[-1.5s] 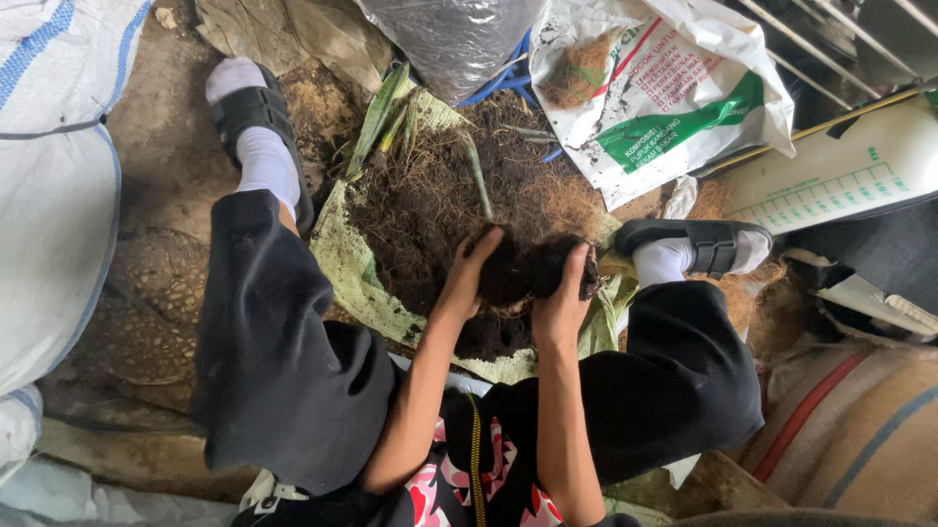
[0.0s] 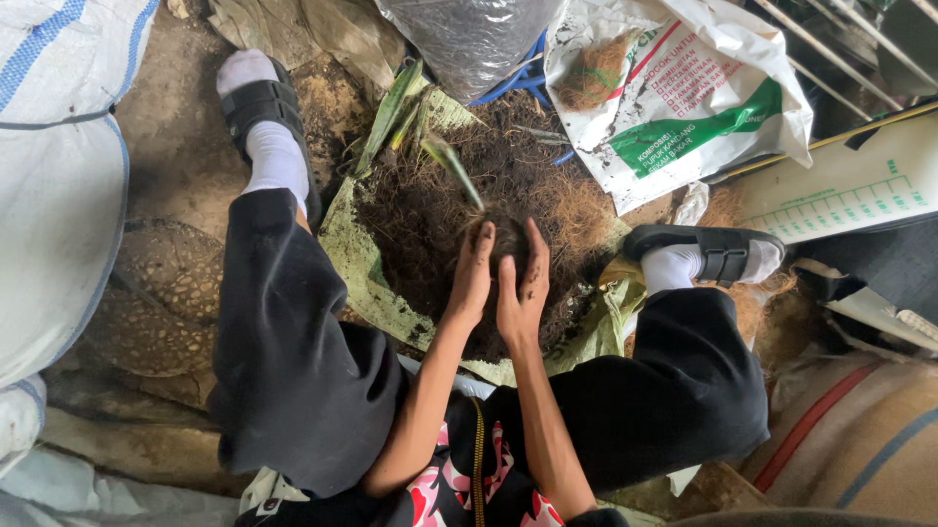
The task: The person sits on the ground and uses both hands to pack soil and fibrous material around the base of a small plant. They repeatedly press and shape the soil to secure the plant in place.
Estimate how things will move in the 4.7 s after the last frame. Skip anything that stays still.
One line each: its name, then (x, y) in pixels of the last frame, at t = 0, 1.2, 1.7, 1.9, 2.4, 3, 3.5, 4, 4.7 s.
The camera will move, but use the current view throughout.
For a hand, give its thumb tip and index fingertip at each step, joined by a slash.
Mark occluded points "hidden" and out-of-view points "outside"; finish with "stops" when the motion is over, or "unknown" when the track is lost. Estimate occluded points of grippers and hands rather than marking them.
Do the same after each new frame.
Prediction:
small snake plant with soil and fiber root ball: (500, 239) (516, 262) (469, 254) (441, 249) (467, 240) (495, 261) (494, 253) (498, 250) (488, 236)
left hand: (487, 227)/(490, 214) (532, 267)/(517, 258) (483, 243)/(477, 237) (419, 227)/(421, 223) (445, 227)/(469, 226) (487, 240)/(490, 230) (502, 249)/(502, 232) (481, 241)/(489, 228) (503, 263)/(484, 215)
right hand: (508, 257)/(530, 225) (557, 266)/(516, 256) (537, 252)/(498, 238) (484, 244)/(517, 222) (447, 287)/(450, 263) (521, 275)/(537, 252) (506, 280)/(519, 250) (469, 284)/(489, 254) (535, 243)/(532, 244)

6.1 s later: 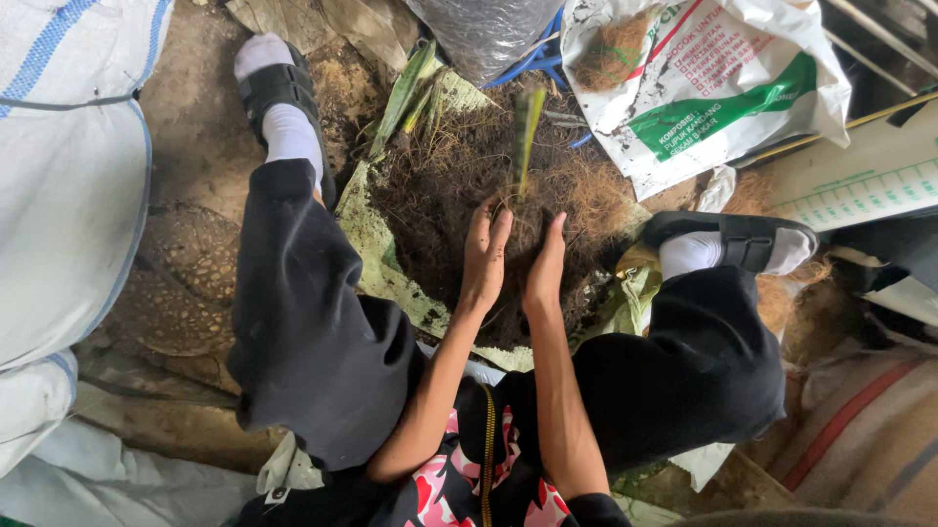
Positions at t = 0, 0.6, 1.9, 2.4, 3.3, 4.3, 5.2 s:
small snake plant with soil and fiber root ball: (523, 220) (511, 240) (483, 228) (452, 231) (488, 234) (508, 227) (485, 238)
left hand: (505, 218)/(503, 196) (531, 241)/(525, 239) (504, 222)/(495, 218) (474, 219)/(419, 200) (486, 211)/(494, 201) (524, 247)/(508, 211) (477, 221)/(486, 219)
right hand: (565, 216)/(531, 203) (555, 227)/(516, 237) (536, 229)/(520, 198) (485, 245)/(517, 203) (530, 236)/(538, 230) (548, 247)/(549, 223) (511, 259)/(513, 228)

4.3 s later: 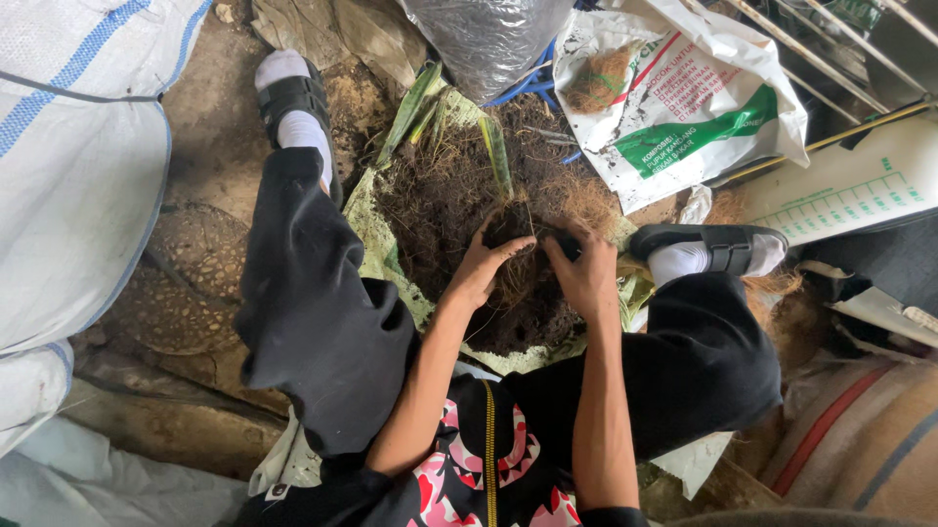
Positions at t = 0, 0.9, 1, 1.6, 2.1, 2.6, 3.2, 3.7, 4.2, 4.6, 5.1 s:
small snake plant with soil and fiber root ball: (510, 227) (489, 237) (482, 227) (486, 221) (474, 233) (462, 223) (472, 225) (504, 239) (503, 235) (503, 237) (500, 230)
left hand: (526, 243)/(509, 214) (481, 222)/(488, 224) (488, 220)/(493, 224) (494, 233)/(492, 218) (482, 222)/(447, 216) (444, 194)/(466, 191) (470, 207)/(473, 198) (508, 220)/(511, 223) (510, 221)/(516, 221) (512, 232)/(514, 224) (499, 231)/(497, 218)
right hand: (549, 241)/(550, 219) (515, 251)/(517, 222) (514, 256)/(511, 224) (500, 250)/(520, 205) (538, 233)/(555, 210) (450, 322)/(470, 265) (487, 313)/(495, 287) (531, 237)/(549, 219) (527, 255)/(530, 228) (540, 252)/(538, 226) (512, 260)/(530, 227)

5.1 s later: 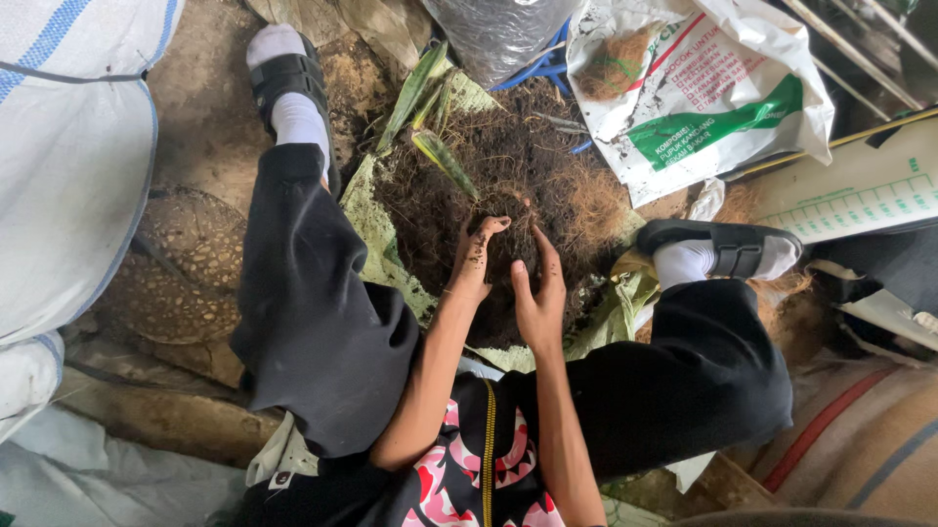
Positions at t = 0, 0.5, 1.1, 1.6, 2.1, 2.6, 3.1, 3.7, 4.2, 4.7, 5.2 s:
small snake plant with soil and fiber root ball: (503, 227) (507, 230) (525, 260) (471, 246) (450, 233) (479, 242) (514, 243) (517, 247) (522, 251) (530, 243) (504, 238)
left hand: (501, 227)/(499, 213) (526, 226)/(509, 223) (547, 261)/(527, 245) (481, 222)/(469, 225) (418, 203)/(445, 205) (471, 214)/(478, 217) (503, 220)/(494, 208) (509, 231)/(530, 214) (505, 226)/(526, 219) (517, 239)/(531, 238) (475, 217)/(488, 208)
right hand: (516, 261)/(535, 226) (542, 248)/(536, 223) (551, 254)/(524, 242) (536, 235)/(540, 219) (463, 255)/(488, 224) (514, 239)/(524, 231) (588, 225)/(585, 227) (575, 237)/(586, 228) (548, 250)/(544, 238) (542, 243)/(549, 222) (559, 235)/(555, 206)

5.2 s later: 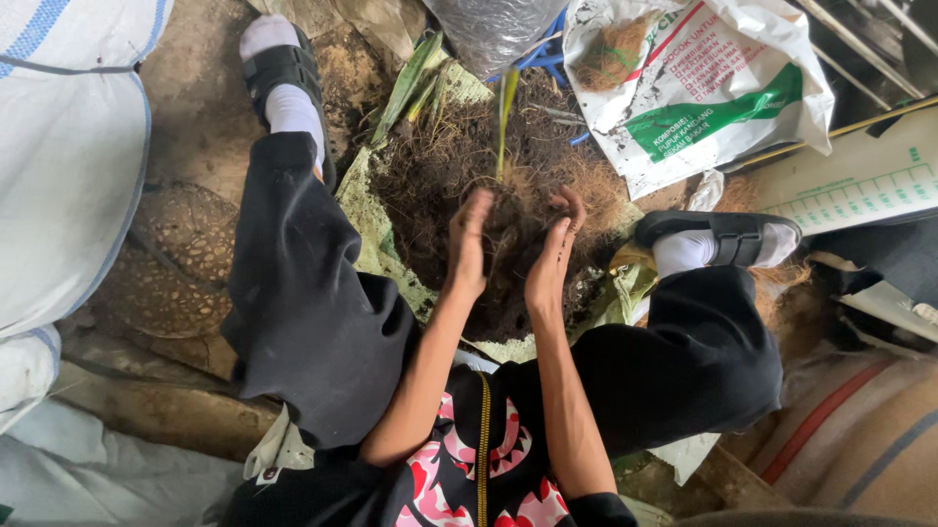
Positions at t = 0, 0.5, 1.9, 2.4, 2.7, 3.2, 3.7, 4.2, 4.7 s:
small snake plant with soil and fiber root ball: (509, 222) (511, 212) (503, 226) (519, 229) (467, 221) (449, 203) (476, 211) (520, 237) (506, 226)
left hand: (480, 200)/(491, 193) (490, 205)/(512, 222) (529, 223)/(524, 219) (542, 228)/(526, 225) (475, 190)/(476, 196) (420, 187)/(447, 177) (457, 190)/(464, 177) (506, 214)/(494, 198) (513, 220)/(508, 199)
right hand: (564, 219)/(561, 191) (509, 216)/(522, 193) (551, 221)/(521, 249) (558, 214)/(522, 224) (566, 220)/(527, 200) (446, 274)/(482, 255) (534, 246)/(531, 250) (571, 242)/(596, 205) (515, 247)/(529, 218)

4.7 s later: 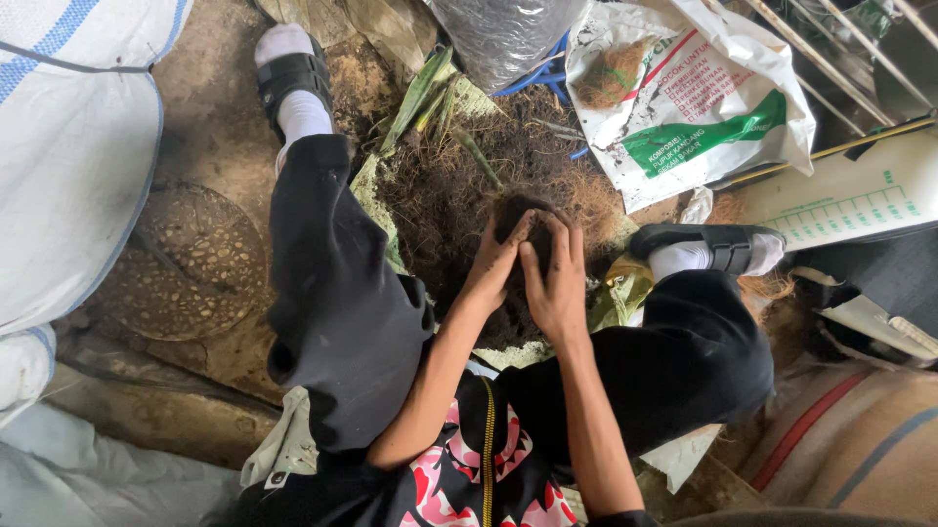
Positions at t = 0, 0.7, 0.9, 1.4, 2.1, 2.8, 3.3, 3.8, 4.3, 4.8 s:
small snake plant with soil and fiber root ball: (520, 224) (519, 236) (518, 230) (523, 231) (528, 255) (455, 220) (456, 218) (452, 208) (454, 200) (461, 195)
left hand: (527, 219)/(521, 199) (507, 218)/(519, 210) (503, 209)/(504, 200) (559, 237)/(543, 218) (563, 251)/(542, 247) (470, 205)/(446, 186) (423, 194)/(448, 188) (463, 197)/(444, 176) (467, 192)/(444, 169) (479, 191)/(435, 174)
right hand: (531, 243)/(545, 214) (552, 229)/(546, 206) (553, 230)/(550, 201) (571, 235)/(526, 224) (575, 253)/(533, 233) (486, 211)/(532, 181) (460, 235)/(481, 205) (476, 245)/(490, 222) (564, 213)/(580, 207) (578, 211)/(616, 190)

